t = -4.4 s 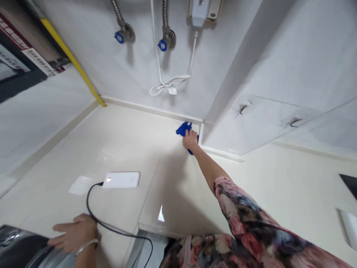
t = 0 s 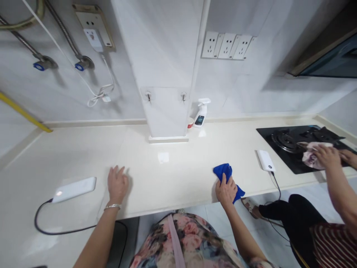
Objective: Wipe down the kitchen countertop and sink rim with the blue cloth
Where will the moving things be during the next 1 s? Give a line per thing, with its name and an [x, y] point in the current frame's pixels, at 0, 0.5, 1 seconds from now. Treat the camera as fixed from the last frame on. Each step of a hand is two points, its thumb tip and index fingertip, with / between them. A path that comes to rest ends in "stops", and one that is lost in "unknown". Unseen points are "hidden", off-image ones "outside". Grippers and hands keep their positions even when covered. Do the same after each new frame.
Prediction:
blue cloth: [228, 181] [207, 164] [169, 156]
left hand: [124, 175]/[123, 168] [139, 179]/[132, 172] [139, 181]/[133, 173]
right hand: [221, 181]/[224, 174] [203, 168]/[204, 160] [165, 164]/[163, 154]

